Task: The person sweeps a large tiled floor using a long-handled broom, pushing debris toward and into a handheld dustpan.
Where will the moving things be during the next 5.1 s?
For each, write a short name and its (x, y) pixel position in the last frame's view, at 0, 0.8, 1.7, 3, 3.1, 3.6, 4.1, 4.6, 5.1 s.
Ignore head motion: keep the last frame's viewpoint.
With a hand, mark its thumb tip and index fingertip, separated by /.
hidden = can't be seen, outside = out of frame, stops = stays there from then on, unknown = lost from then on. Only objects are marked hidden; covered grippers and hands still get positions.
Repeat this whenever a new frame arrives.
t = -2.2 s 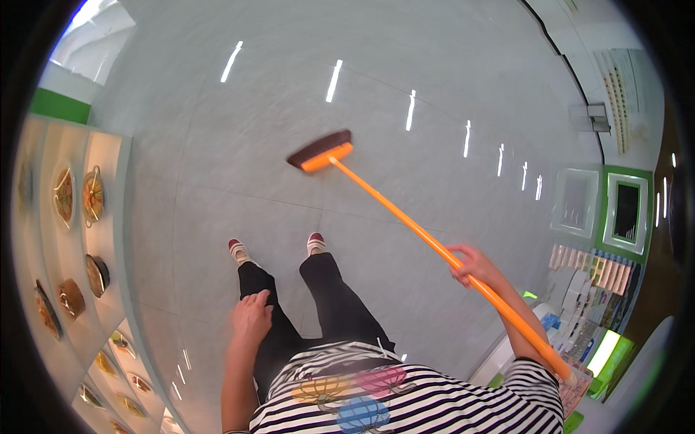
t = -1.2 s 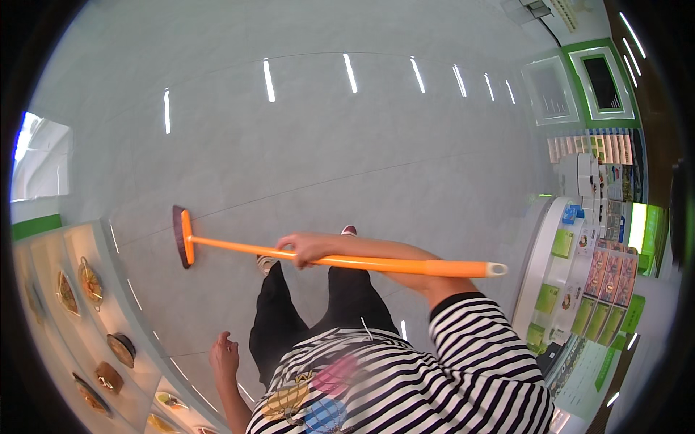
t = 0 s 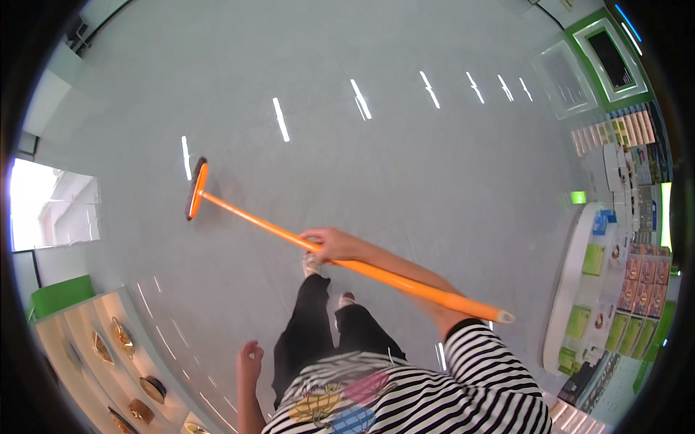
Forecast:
orange long-handled broom: (299, 241) (449, 253) (422, 183) (485, 278) (487, 301) (412, 327) (459, 295) (540, 289) (531, 242)
left hand: (261, 352)/(256, 345) (272, 312)/(268, 304) (278, 349)/(275, 345) (321, 339)/(319, 333) (320, 335)/(318, 329) (296, 380)/(294, 375) (342, 390)/(338, 386) (398, 365)/(394, 360) (387, 399)/(382, 395)
right hand: (320, 261)/(300, 242) (489, 290)/(479, 273) (443, 200)/(434, 189) (508, 307)/(502, 292) (509, 331)/(504, 314) (445, 354)/(429, 333) (479, 307)/(463, 295) (560, 310)/(553, 296) (539, 252)/(532, 243)

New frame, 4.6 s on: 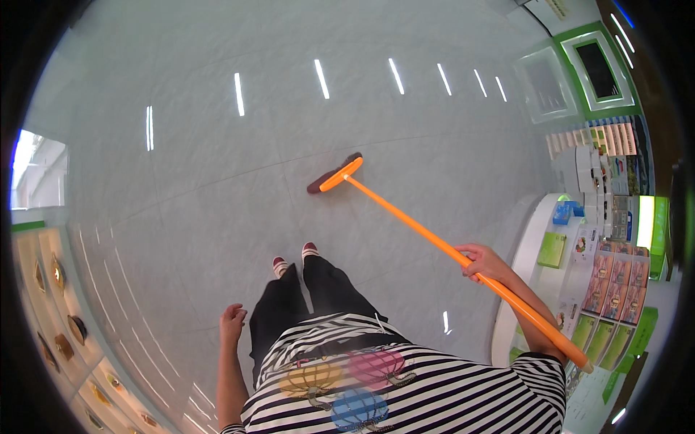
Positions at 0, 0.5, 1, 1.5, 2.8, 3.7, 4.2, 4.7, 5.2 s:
orange long-handled broom: (429, 237) (426, 179) (428, 264) (316, 233) (476, 196) (426, 209) (361, 223) (301, 252) (266, 387)
left hand: (242, 313)/(241, 308) (233, 356)/(231, 351) (256, 329)/(254, 324) (253, 358)/(251, 353) (324, 351)/(319, 347) (355, 347)/(349, 345) (385, 349)/(380, 349) (383, 385)/(381, 384) (388, 372)/(387, 369)
right hand: (466, 273)/(455, 251) (437, 193)/(430, 182) (468, 299)/(458, 279) (357, 254)/(338, 236) (495, 216)/(490, 215) (475, 226)/(456, 211) (402, 204)/(394, 202) (302, 241)/(305, 242) (256, 392)/(260, 383)

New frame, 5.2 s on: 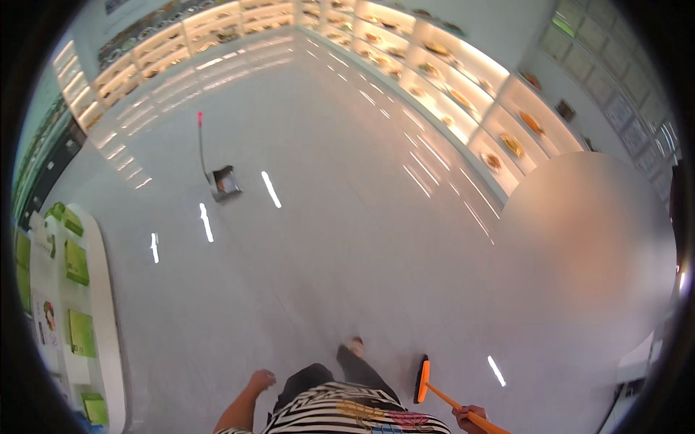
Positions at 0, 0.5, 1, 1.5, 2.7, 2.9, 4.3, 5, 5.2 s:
orange long-handled broom: (450, 401) (398, 248) (360, 195) (334, 191) (236, 266) (227, 261) (270, 418) outside outside
gray dustpan with pink-tipped handle: (221, 183) (221, 183) (221, 183) (221, 183) (263, 179) (270, 179) (408, 358) (403, 432) outside
left hand: (272, 378)/(272, 377) (256, 368)/(257, 368) (207, 248)/(207, 248) (203, 208)/(202, 206) (238, 138)/(236, 140) (263, 136)/(263, 137) (444, 351)/(445, 349) outside outside
right hand: (465, 408)/(455, 407) (430, 256)/(425, 258) (370, 194)/(366, 198) (353, 188)/(353, 193) (228, 266)/(226, 265) (217, 255)/(222, 263) (252, 408)/(258, 408) outside outside

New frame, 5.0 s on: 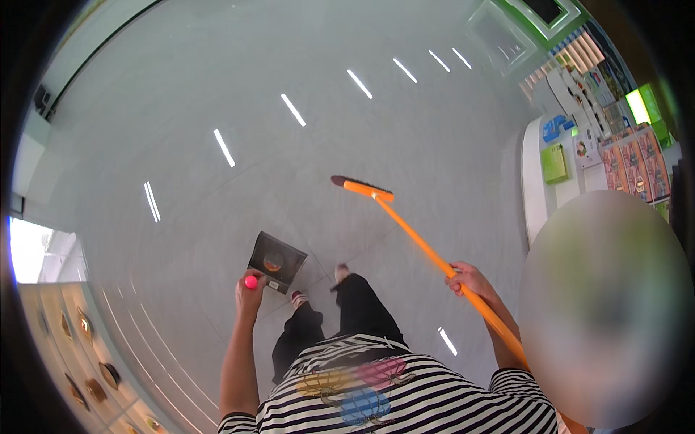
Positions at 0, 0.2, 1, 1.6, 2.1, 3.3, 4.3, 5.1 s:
orange long-handled broom: (434, 257) (429, 211) (408, 171) (384, 213) (386, 223) (349, 296) (362, 293) (338, 338)
gray dustpan with pink-tipped handle: (276, 264) (278, 233) (287, 208) (286, 210) (284, 208) (266, 240) (254, 283) (253, 330)
left hand: (262, 277)/(258, 275) (268, 244)/(264, 241) (282, 207)/(279, 206) (285, 203)/(283, 203) (284, 203)/(282, 201) (255, 248)/(252, 244) (248, 310)/(245, 307) (246, 358)/(243, 356)
right hand: (451, 277)/(445, 270) (441, 225)/(434, 222) (404, 174)/(405, 175) (416, 228)/(405, 222) (393, 224)/(385, 223) (380, 314)/(369, 304) (386, 300)/(371, 294) (363, 340)/(350, 334)

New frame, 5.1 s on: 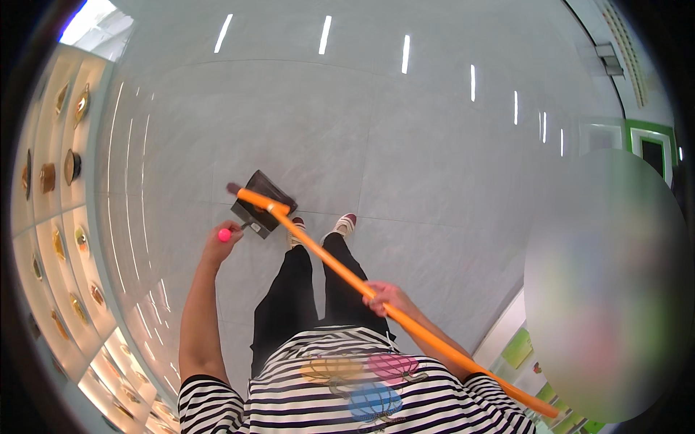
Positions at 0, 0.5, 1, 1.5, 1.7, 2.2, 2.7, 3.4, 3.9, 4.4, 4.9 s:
orange long-handled broom: (353, 280) (401, 172) (324, 301) (406, 198) (405, 208) (330, 332) (349, 243) (282, 301) (299, 377) (373, 316) (307, 394)
gray dustpan with pink-tipped handle: (262, 210) (244, 225) (239, 233) (231, 253) (232, 265) (234, 286) (234, 308) (230, 325) (231, 330) (237, 328) (244, 327)
left hand: (240, 234)/(238, 231) (223, 262)/(222, 258) (220, 277)/(219, 273) (217, 302)/(215, 296) (219, 307)/(217, 301) (216, 312)/(214, 307) (215, 343)/(213, 338) (217, 361)/(215, 356) (219, 366)/(217, 361) (219, 361)/(218, 356) (215, 352)/(213, 347)
right hand: (376, 299)/(365, 284) (396, 178)/(391, 165) (348, 317)/(338, 301) (409, 214)/(405, 195) (400, 215)/(398, 204) (355, 351)/(344, 331) (341, 250)/(339, 234) (283, 313)/(277, 295) (313, 389)/(304, 373) (367, 323)/(369, 306) (315, 404)/(306, 391)

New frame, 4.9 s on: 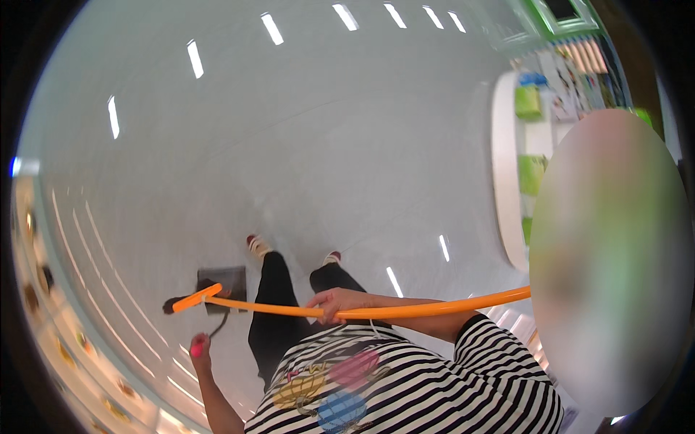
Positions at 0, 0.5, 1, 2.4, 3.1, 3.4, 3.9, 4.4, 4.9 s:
orange long-handled broom: (309, 312) (421, 280) (453, 321) (479, 234) (527, 173) (538, 142) (542, 89) (531, 73) (531, 68)
gray dustpan with pink-tipped handle: (221, 291) (229, 264) (310, 191) (459, 86) (485, 53) (489, 46) (484, 37) stops
left hand: (207, 338)/(204, 335) (183, 302)/(176, 296) (242, 194)/(234, 181) (447, 56)/(441, 51) (478, 32)/(475, 31) stops
right hand: (326, 320)/(309, 311) (425, 292)/(417, 276) (454, 317)/(451, 314) (490, 264)/(490, 265) (531, 176)/(529, 177) (540, 144)/(539, 143) (548, 93)/(541, 91) (532, 73)/(527, 73) (543, 76)/(532, 72)

